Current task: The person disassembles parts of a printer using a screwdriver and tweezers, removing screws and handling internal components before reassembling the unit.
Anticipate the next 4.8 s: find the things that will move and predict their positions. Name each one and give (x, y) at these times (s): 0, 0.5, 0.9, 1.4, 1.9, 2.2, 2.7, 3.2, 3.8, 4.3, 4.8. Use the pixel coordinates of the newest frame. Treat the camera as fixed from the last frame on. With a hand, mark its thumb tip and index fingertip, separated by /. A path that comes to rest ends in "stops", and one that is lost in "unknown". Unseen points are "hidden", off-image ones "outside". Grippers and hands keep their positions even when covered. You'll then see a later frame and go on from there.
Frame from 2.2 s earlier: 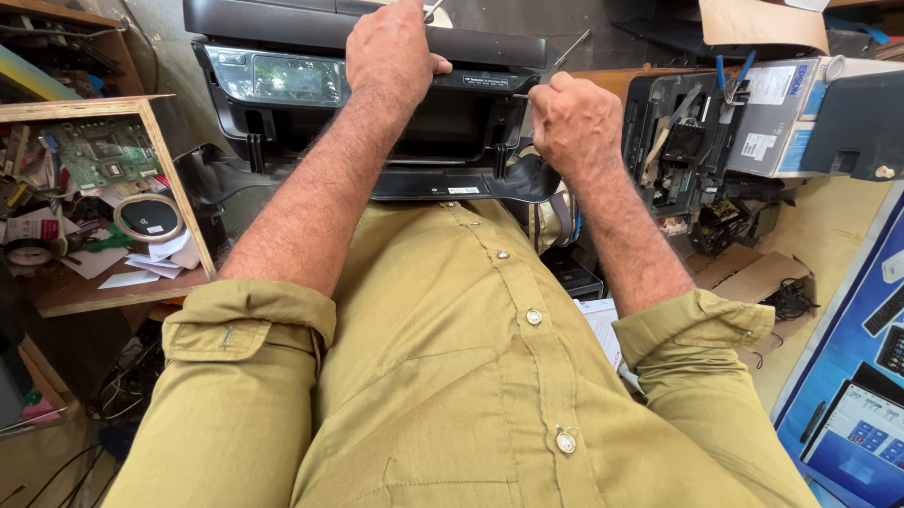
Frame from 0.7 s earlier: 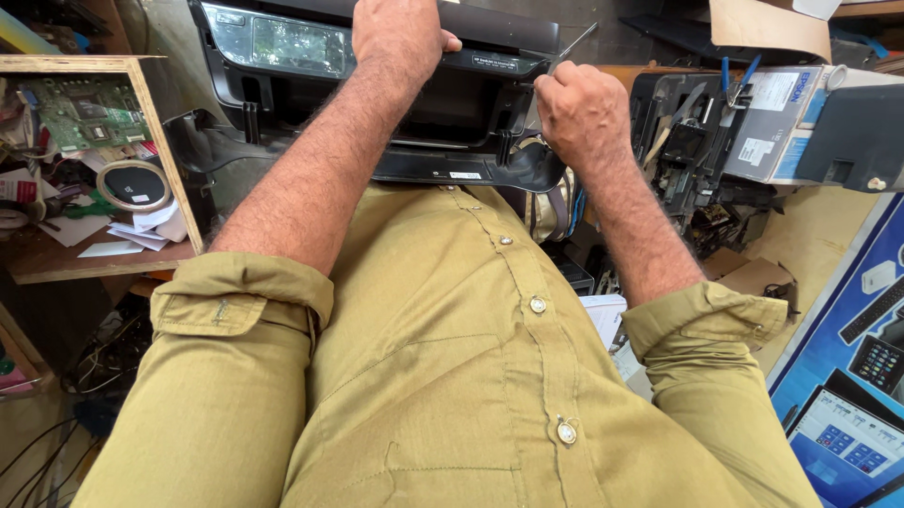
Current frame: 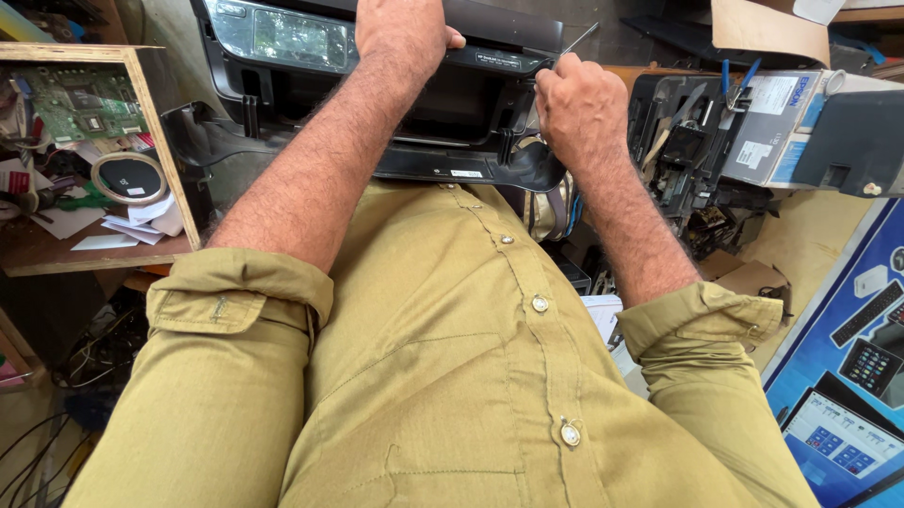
metal tweezers: (534, 79) (528, 76) (531, 80) (534, 76) (532, 71) (526, 74) (517, 79) hidden hidden (650, 28) (516, 85)
left hand: (457, 39)/(414, 31) (447, 31)/(419, 33) (449, 22)/(429, 25) (438, 31)/(418, 30) (433, 33)/(422, 28) (436, 34)/(411, 34) (438, 31)/(402, 32) (438, 29)/(413, 30) (430, 30)/(406, 36) (432, 32)/(415, 37) (434, 40)/(392, 36)
right hand: (542, 84)/(551, 91) (542, 83)/(551, 82) (532, 84)/(543, 91) (537, 79)/(547, 82) (535, 70)/(544, 73) (544, 73)/(543, 77) (528, 85)/(530, 85) (496, 103)/(507, 104) (529, 91)/(525, 93) (665, 41)/(658, 41) (529, 91)/(529, 89)

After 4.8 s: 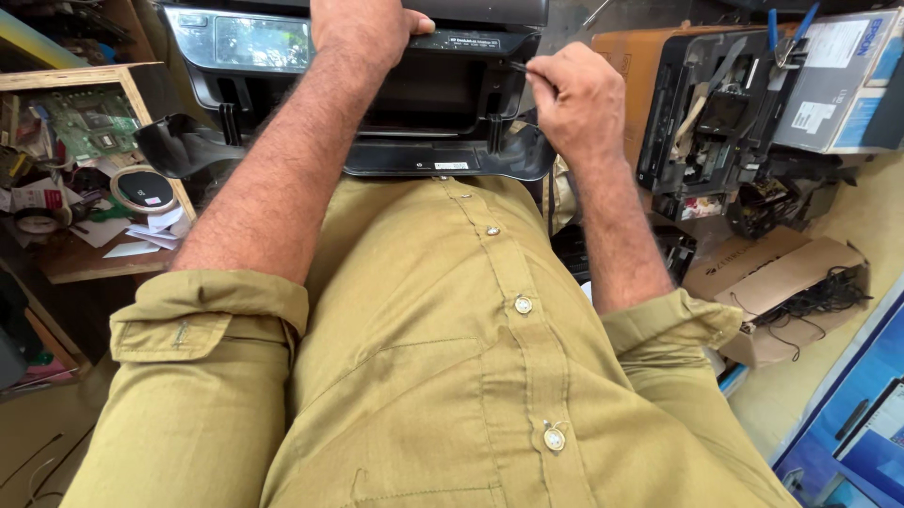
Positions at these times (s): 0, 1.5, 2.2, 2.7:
screwdriver with black and yellow handle: hidden (432, 72) (575, 88) (569, 70)
metal tweezers: (520, 65) (389, 112) (358, 33) outside
left hand: (433, 23)/(390, 23) (421, 74)/(445, 82) (403, 24)/(411, 39) (383, 16)/(337, 8)
right hand: (534, 69)/(534, 68) (450, 155)/(453, 130) (579, 99)/(588, 87) (560, 68)/(569, 61)

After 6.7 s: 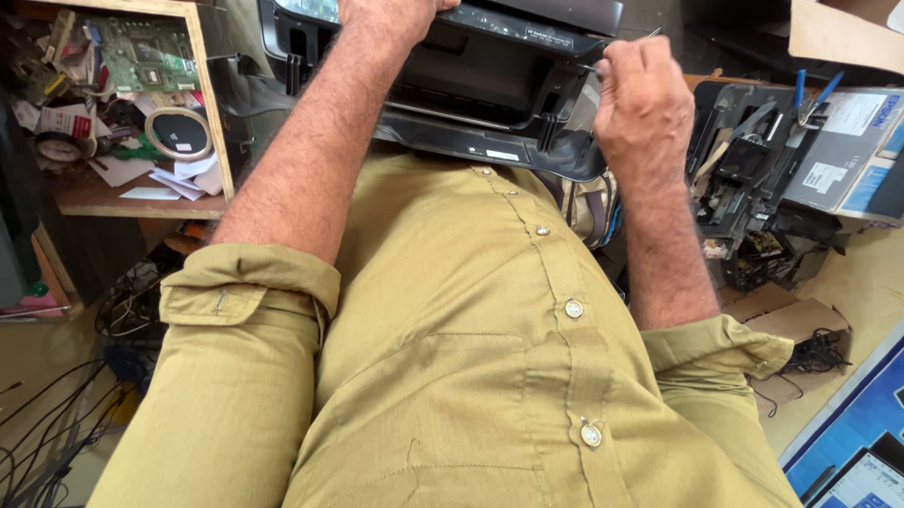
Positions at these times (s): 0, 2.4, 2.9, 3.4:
screwdriver with black and yellow handle: (600, 69) (590, 77) (601, 80) (696, 110)
right hand: (599, 64)/(609, 49) (586, 102)/(594, 72) (600, 91)/(602, 75) (696, 130)/(712, 113)

